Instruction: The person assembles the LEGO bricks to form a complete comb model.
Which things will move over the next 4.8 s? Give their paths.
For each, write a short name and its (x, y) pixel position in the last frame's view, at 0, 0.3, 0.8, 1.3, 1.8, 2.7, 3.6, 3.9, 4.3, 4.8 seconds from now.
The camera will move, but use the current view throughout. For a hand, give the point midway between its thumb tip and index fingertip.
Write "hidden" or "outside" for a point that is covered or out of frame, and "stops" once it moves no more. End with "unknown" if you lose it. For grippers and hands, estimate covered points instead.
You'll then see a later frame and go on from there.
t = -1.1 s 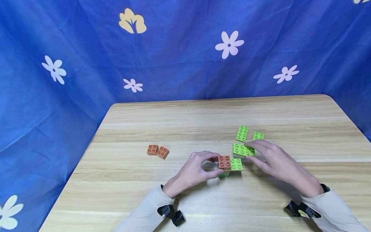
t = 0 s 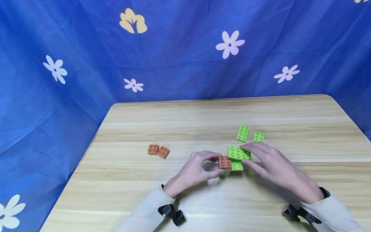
lime green 2x4 LEGO plate: (239, 153) (236, 155) (234, 157) (232, 159) stops
right hand: (232, 154) (229, 156) (226, 158) (224, 160) stops

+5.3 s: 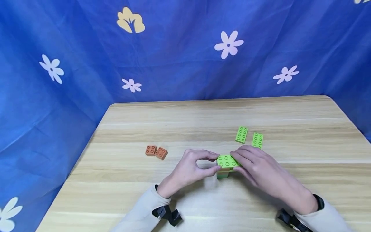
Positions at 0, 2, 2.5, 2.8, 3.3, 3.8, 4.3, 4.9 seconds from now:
brown 2x2 LEGO brick: (161, 153) (161, 153) (162, 154) (162, 154) (161, 153) (163, 154) (172, 153) (178, 154)
left hand: (210, 164) (167, 149) (158, 158) (155, 154) (156, 153) (156, 159) (165, 154) (172, 155)

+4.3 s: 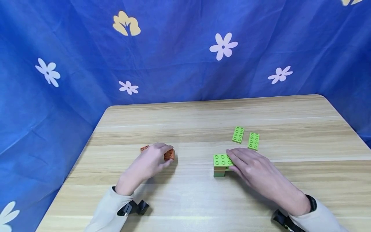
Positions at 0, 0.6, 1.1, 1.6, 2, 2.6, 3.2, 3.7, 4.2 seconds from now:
brown 2x2 LEGO brick: (169, 154) (175, 154) (184, 155) (193, 154) (196, 154) (206, 155) (215, 158) (219, 159) (219, 160)
left hand: (162, 155) (169, 155) (178, 155) (188, 154) (188, 154) (197, 155) (206, 160) (210, 161) (210, 162)

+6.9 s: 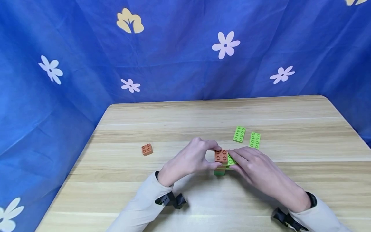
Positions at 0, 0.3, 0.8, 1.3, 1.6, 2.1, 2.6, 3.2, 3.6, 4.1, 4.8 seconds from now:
right hand: (219, 159) (219, 160) (239, 140) (254, 136) (254, 137) (249, 138) (246, 139) (245, 144) (247, 148) (245, 146) (242, 140)

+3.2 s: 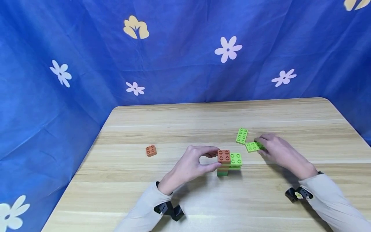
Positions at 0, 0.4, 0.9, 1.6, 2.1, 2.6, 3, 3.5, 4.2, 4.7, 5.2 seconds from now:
lime green 2x4 LEGO plate: (255, 146) (256, 147) (255, 146) (253, 141) (248, 142) (244, 142) (240, 145) (236, 148) (233, 150) (230, 151) (230, 151)
right hand: (248, 145) (249, 149) (247, 147) (245, 141) (239, 142) (236, 143) (234, 147) (230, 151) (226, 153) (224, 154) (223, 153)

